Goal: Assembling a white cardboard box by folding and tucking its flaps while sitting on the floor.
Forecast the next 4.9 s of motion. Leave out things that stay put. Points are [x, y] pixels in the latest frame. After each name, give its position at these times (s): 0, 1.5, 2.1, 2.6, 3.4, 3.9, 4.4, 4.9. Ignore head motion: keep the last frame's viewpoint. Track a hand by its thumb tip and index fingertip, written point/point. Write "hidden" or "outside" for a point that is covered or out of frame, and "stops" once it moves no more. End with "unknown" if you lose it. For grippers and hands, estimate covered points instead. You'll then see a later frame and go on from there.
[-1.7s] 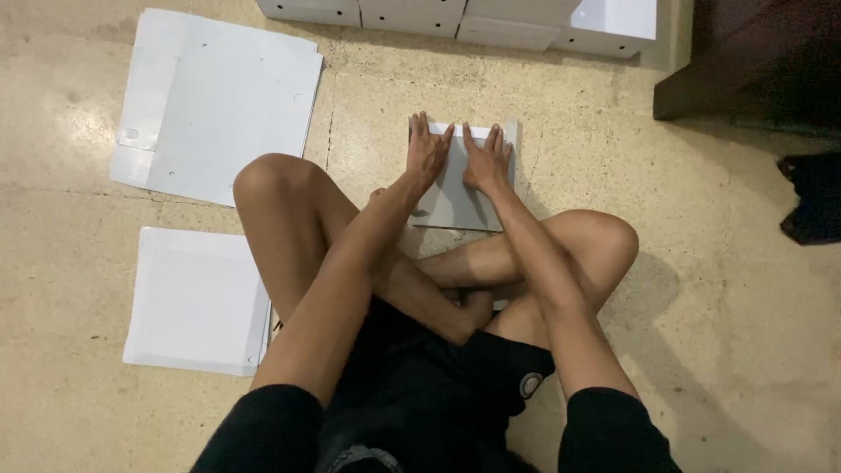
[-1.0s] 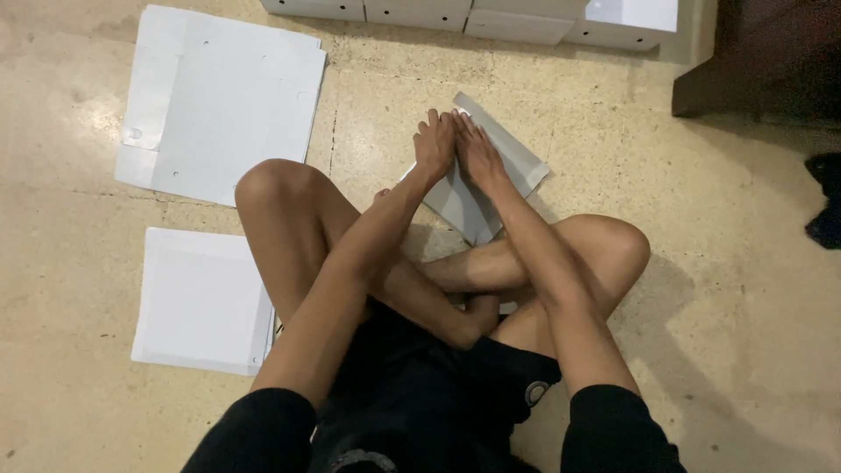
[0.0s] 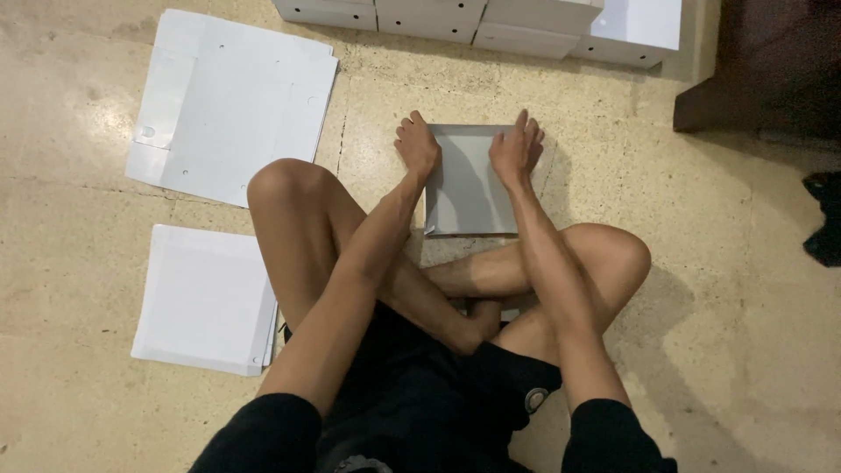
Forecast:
left hand: [426, 138]/[420, 124] [419, 133]/[415, 126] [419, 132]/[419, 115] [422, 121]/[418, 124] [425, 127]/[425, 120] [426, 125]/[430, 126] [432, 119]/[431, 118] [434, 138]/[432, 136]
right hand: [500, 134]/[523, 112] [510, 140]/[513, 139] [509, 141]/[512, 140] [511, 141]/[513, 141] [508, 141]/[512, 140] [505, 140]/[507, 140] [509, 134]/[502, 125] [499, 146]/[498, 147]

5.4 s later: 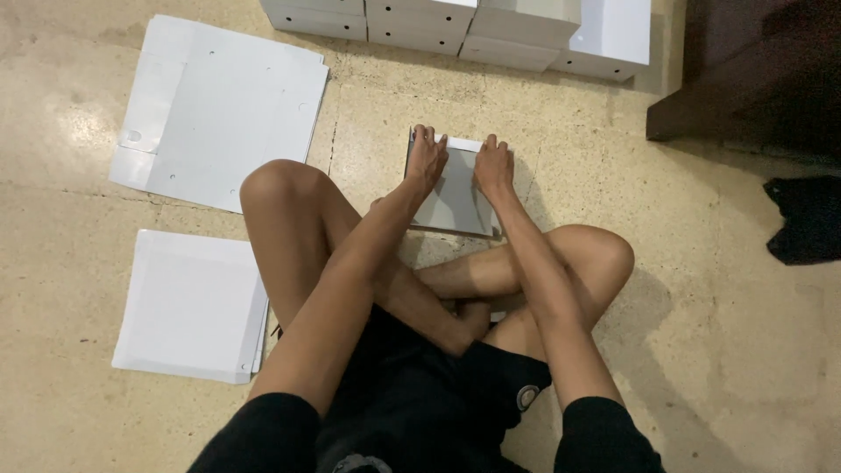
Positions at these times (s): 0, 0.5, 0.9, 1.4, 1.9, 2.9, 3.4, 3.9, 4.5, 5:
left hand: [435, 158]/[441, 142] [436, 155]/[450, 137] [439, 160]/[449, 139] [438, 155]/[452, 136] [439, 160]/[447, 137] [396, 186]/[390, 181] [431, 146]/[428, 134] [424, 137]/[423, 129] [418, 139]/[418, 137] [420, 140]/[421, 142]
right hand: [483, 159]/[488, 156] [474, 169]/[458, 142] [468, 173]/[456, 140] [465, 177]/[458, 140] [463, 178]/[454, 136] [434, 190]/[433, 158] [472, 148]/[473, 137] [504, 154]/[509, 141] [502, 150]/[499, 145] [501, 156]/[498, 159]

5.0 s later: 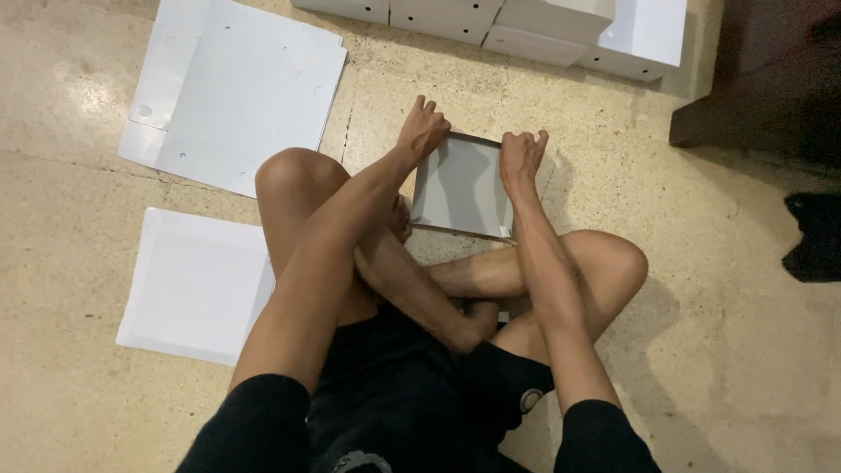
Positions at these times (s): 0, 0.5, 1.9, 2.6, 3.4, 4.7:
shallow gray and white cardboard box lid: [465, 183] [462, 181] [467, 169] [470, 165] [468, 156] [474, 157]
left hand: [432, 128]/[433, 131] [441, 156]/[437, 142] [432, 112]/[431, 120] [445, 113]/[447, 88] [426, 101]/[427, 84] [447, 91]/[446, 94]
right hand: [514, 149]/[510, 152] [498, 160]/[504, 143] [544, 147]/[544, 135] [523, 139]/[536, 133] [526, 135]/[530, 120] [534, 129]/[532, 112]

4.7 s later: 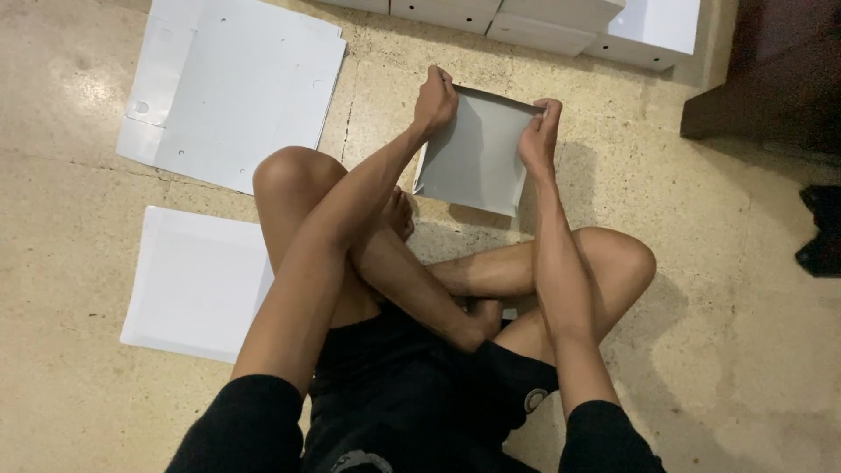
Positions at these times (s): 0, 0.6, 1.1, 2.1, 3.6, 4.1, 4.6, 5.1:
shallow gray and white cardboard box lid: [477, 150] [473, 148] [462, 139] [425, 135] stops
left hand: [448, 80]/[448, 83] [442, 83]/[443, 79] [497, 111]/[495, 112] [489, 113]/[494, 110] [490, 121]/[496, 117] [491, 119]/[496, 113] [497, 118]/[502, 113] [490, 122]/[494, 117]
right hand: [540, 120]/[537, 102] [534, 124]/[534, 106] [523, 111]/[523, 95] [499, 117]/[494, 123] [502, 117]/[496, 122] [505, 116]/[496, 119] [502, 113]/[500, 115] [499, 111]/[502, 111]

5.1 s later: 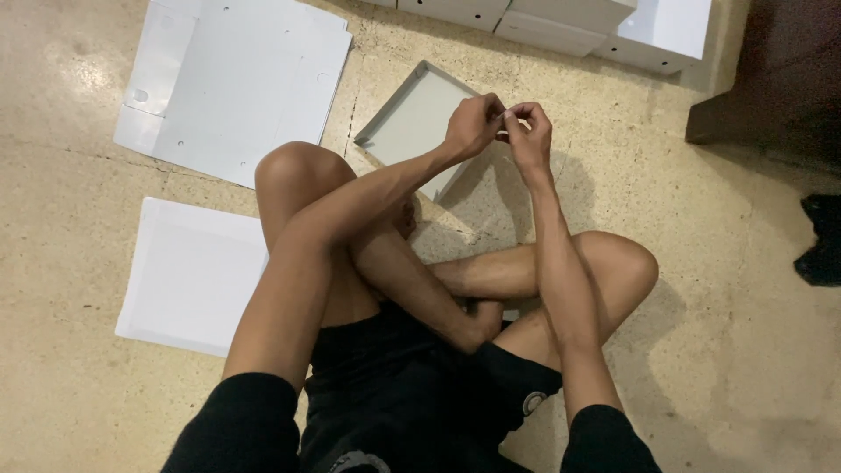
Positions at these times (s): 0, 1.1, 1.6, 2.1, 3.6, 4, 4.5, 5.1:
shallow gray and white cardboard box lid: [431, 130] [478, 115] [473, 102] [467, 96] [468, 104] [468, 106] [467, 106] [467, 119]
left hand: [498, 122]/[502, 117] [497, 175]/[501, 172] [474, 151]/[470, 151] [422, 136]/[414, 131] [414, 136]/[408, 138] [413, 138]/[407, 137] [414, 140]/[407, 143] [415, 134]/[406, 146]
right hand: [507, 111]/[511, 111] [538, 120]/[560, 105] [531, 128]/[539, 125] [519, 142]/[521, 147] [499, 146]/[508, 162] [527, 148]/[521, 157] [509, 155]/[509, 162] [515, 165]/[518, 174]

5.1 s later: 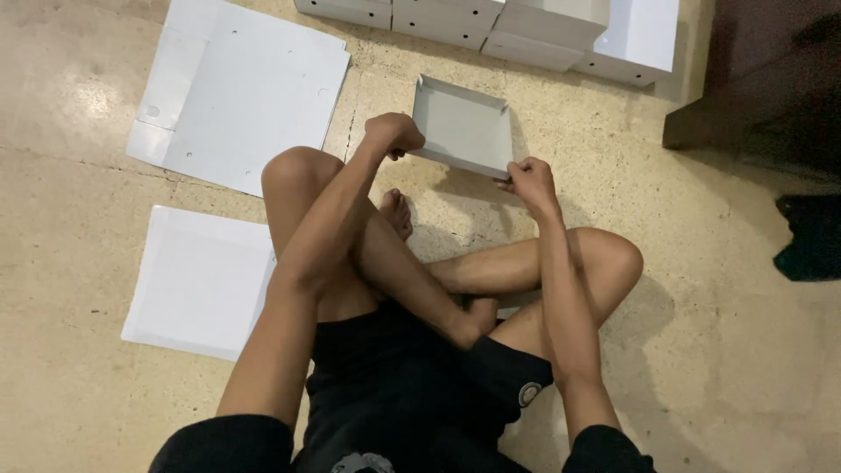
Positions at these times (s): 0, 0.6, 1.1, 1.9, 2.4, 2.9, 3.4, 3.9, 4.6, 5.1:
shallow gray and white cardboard box lid: [461, 127] [449, 137] [446, 130] [446, 129] [447, 132] [443, 129] [453, 143] [478, 126] [522, 101] [533, 95]
left hand: [412, 142]/[404, 154] [493, 188]/[485, 182] [477, 177]/[478, 179] [477, 180]/[481, 180] [477, 185]/[482, 185] [477, 180]/[485, 179] [438, 146]/[429, 129] [425, 142]/[415, 128] [436, 131]/[438, 121] [444, 137]/[445, 135]
right hand: [508, 169]/[511, 178] [495, 182]/[490, 193] [499, 173]/[488, 181] [492, 176]/[486, 183] [491, 179]/[484, 188] [490, 179]/[484, 188] [497, 189]/[498, 195] [516, 179]/[519, 183] [530, 177]/[525, 190] [550, 165]/[536, 175]

